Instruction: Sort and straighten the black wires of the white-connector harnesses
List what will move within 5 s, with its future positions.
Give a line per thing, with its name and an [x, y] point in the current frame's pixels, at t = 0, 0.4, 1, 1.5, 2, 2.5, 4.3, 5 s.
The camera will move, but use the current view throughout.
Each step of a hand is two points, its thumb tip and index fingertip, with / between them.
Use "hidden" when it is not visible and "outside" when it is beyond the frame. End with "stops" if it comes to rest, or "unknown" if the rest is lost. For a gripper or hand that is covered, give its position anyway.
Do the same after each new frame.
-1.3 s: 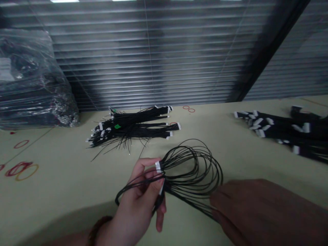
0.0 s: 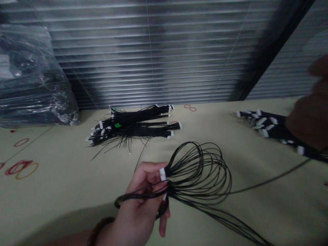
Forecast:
black wire harness with white connectors: [179, 183] [179, 190] [182, 195] [181, 185] [178, 181] [177, 183] [177, 182] [180, 192]
left hand: [170, 182]/[165, 174] [171, 190]/[168, 179] [169, 198]/[169, 185] [175, 184]/[171, 179] [172, 178]/[165, 171] [169, 183]/[166, 176] [167, 180]/[164, 172] [167, 196]/[164, 182]

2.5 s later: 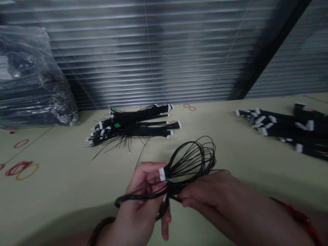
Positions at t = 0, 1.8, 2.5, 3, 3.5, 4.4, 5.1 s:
black wire harness with white connectors: [177, 182] [177, 181] [180, 191] [182, 192] [182, 189] [173, 174] [175, 176]
left hand: [169, 182]/[166, 175] [166, 179]/[164, 171] [167, 195]/[164, 181] [173, 196]/[174, 187] [179, 191]/[179, 188] [163, 167]/[157, 162] [166, 172]/[160, 166]

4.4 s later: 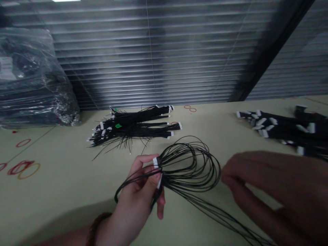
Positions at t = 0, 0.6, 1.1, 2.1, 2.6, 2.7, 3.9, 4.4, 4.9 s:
black wire harness with white connectors: [173, 175] [175, 177] [177, 183] [180, 193] [179, 185] [178, 184] stops
left hand: [164, 168]/[158, 162] [166, 173]/[160, 167] [168, 182]/[165, 173] [168, 199]/[165, 184] [173, 188]/[173, 181] [172, 187]/[173, 180] [164, 180]/[164, 172] stops
right hand: [231, 180]/[223, 184] [234, 169]/[233, 193] [234, 154]/[235, 168] [214, 204]/[198, 208] [188, 200]/[172, 194] [187, 202]/[173, 198] [191, 203]/[190, 215] unknown

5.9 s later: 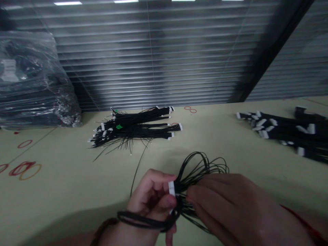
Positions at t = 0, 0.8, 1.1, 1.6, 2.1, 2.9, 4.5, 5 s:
black wire harness with white connectors: [181, 192] [178, 180] [178, 181] [179, 181] [180, 185] [183, 195] [176, 178] [178, 180]
left hand: [172, 195]/[173, 182] [172, 175]/[168, 171] [173, 176]/[168, 173] [170, 175]/[167, 173] [169, 182]/[168, 173] [174, 201]/[174, 185] [166, 172]/[163, 168] [167, 175]/[166, 171]
right hand: [201, 204]/[196, 213] [209, 193]/[201, 203] [200, 209]/[189, 218] [252, 139]/[249, 171] [223, 176]/[227, 184] [210, 199]/[204, 218] [220, 210]/[212, 231] unknown

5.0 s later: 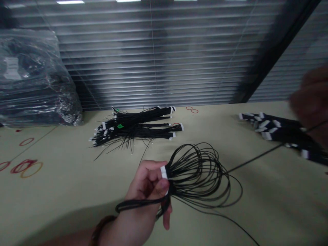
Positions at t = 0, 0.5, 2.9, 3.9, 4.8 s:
black wire harness with white connectors: [179, 181] [180, 189] [181, 188] [185, 198] [187, 203]
left hand: [168, 176]/[167, 171] [168, 187]/[169, 176] [168, 190]/[168, 176] [177, 210]/[176, 187] [180, 213]/[181, 195]

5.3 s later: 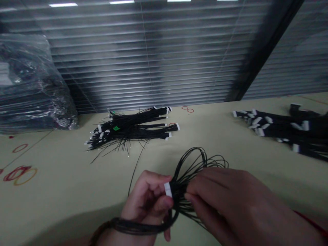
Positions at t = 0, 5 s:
left hand: [168, 198]/[169, 184] outside/[273, 200]

